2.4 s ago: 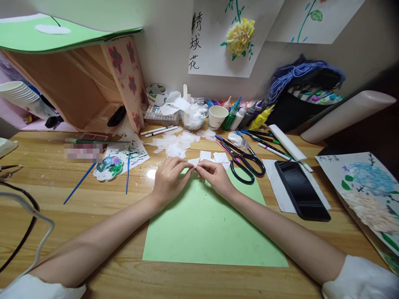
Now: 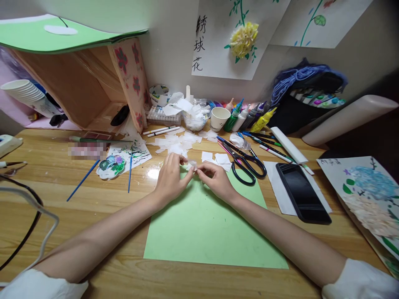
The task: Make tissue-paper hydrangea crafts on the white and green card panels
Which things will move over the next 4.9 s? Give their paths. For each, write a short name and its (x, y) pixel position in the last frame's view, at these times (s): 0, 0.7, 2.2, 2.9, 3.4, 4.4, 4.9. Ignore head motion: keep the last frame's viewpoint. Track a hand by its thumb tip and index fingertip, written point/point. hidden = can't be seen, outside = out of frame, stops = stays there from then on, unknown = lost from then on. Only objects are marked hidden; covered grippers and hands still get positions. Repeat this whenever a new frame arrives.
white tissue paper square: (191, 165) (194, 168) (194, 168) (206, 161) (207, 165) (194, 169) (193, 170)
left hand: (192, 167)/(186, 164) (192, 168)/(191, 169) (177, 156)/(176, 155) (178, 157)/(177, 153) (190, 165)/(191, 166) (191, 169)/(189, 170) (190, 169)/(188, 170)
right hand: (197, 170)/(194, 174) (196, 171)/(192, 173) (198, 169)/(200, 177) (209, 156)/(208, 158) (206, 154)/(206, 158) (196, 168)/(191, 172) (195, 170)/(190, 171)

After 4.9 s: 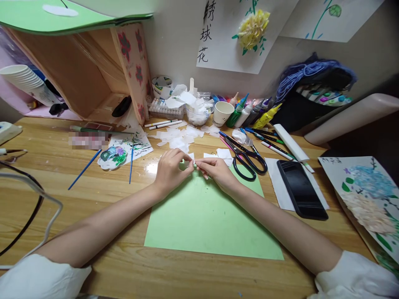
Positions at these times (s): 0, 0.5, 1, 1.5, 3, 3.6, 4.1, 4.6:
left hand: (192, 162)/(190, 163) (194, 163)/(192, 164) (193, 161)/(192, 162) (197, 164)/(193, 159) (183, 148)/(182, 151) (196, 163)/(194, 161) (194, 163)/(193, 164) (194, 163)/(193, 165)
right hand: (196, 163)/(191, 165) (198, 163)/(197, 169) (198, 160)/(197, 164) (199, 159)/(199, 166) (203, 157)/(205, 164) (199, 159)/(198, 166) (196, 162)/(194, 166) (195, 164)/(194, 165)

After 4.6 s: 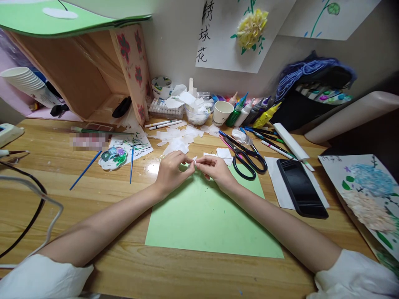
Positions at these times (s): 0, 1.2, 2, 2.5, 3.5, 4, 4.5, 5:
white tissue paper square: (195, 160) (195, 162) (196, 160) (196, 157) (193, 151) (198, 155) (198, 160) (206, 160)
left hand: (194, 163)/(193, 165) (194, 164)/(194, 163) (192, 161)/(190, 162) (193, 157)/(190, 157) (190, 153)/(188, 157) (193, 155)/(192, 158) (191, 153)/(190, 157) (189, 152)/(188, 156)
right hand: (194, 163)/(193, 165) (196, 162)/(196, 165) (198, 160)/(198, 165) (199, 158)/(202, 163) (198, 159)/(200, 167) (197, 160)/(200, 165) (201, 162)/(205, 167) (212, 160)/(214, 164)

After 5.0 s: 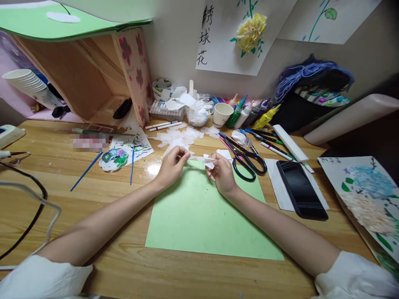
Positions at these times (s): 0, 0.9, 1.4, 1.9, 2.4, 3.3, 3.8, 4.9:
white tissue paper square: (206, 162) (199, 161) stops
left hand: (190, 154)/(188, 157) (197, 166)/(196, 163) (195, 166)/(194, 165) (194, 165)/(193, 167) (194, 165)/(192, 167) (196, 166)/(197, 164) (196, 167)/(196, 163) (192, 165)/(191, 164)
right hand: (212, 162)/(214, 166) (199, 161)/(199, 169) (197, 163)/(199, 173) (195, 167)/(195, 168) (195, 167)/(196, 169) (198, 163)/(197, 167) (198, 164)/(199, 165) (198, 166)/(202, 167)

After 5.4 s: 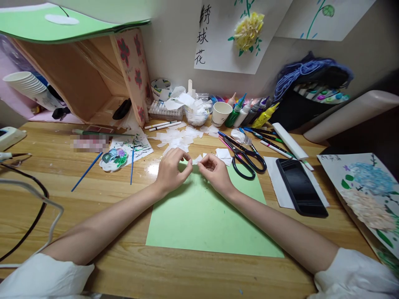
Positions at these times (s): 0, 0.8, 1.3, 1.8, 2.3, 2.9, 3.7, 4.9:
left hand: (191, 162)/(191, 163) (194, 163)/(193, 165) (191, 160)/(191, 162) (194, 161)/(191, 163) (193, 159)/(190, 162) (192, 159)/(186, 169) (192, 161)/(188, 169) (179, 148)/(175, 158)
right hand: (197, 164)/(202, 168) (196, 163)/(199, 166) (201, 159)/(200, 165) (196, 163)/(198, 170) (201, 160)/(201, 167) (199, 161)/(201, 168) (202, 160)/(202, 168) (208, 153)/(207, 161)

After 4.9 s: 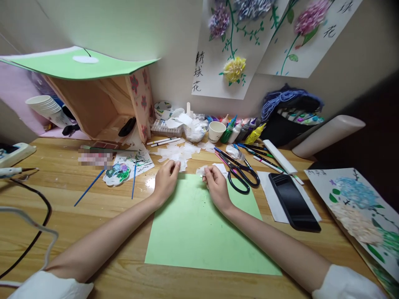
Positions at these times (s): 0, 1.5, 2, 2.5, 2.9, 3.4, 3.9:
white layered tissue square: hidden (204, 172) (212, 174) (213, 180) (212, 180) (212, 182) (215, 182)
left hand: (179, 163)/(175, 173) (187, 177)/(191, 175) (207, 177)/(207, 178) (210, 180)/(209, 184) (209, 179)/(208, 183) (210, 181)/(208, 185) (209, 185)/(209, 182)
right hand: (206, 169)/(205, 176) (207, 171)/(207, 175) (213, 174)/(209, 176) (217, 181)/(217, 183) (217, 182)/(218, 181) (216, 185)/(216, 190) (221, 179)/(218, 187)

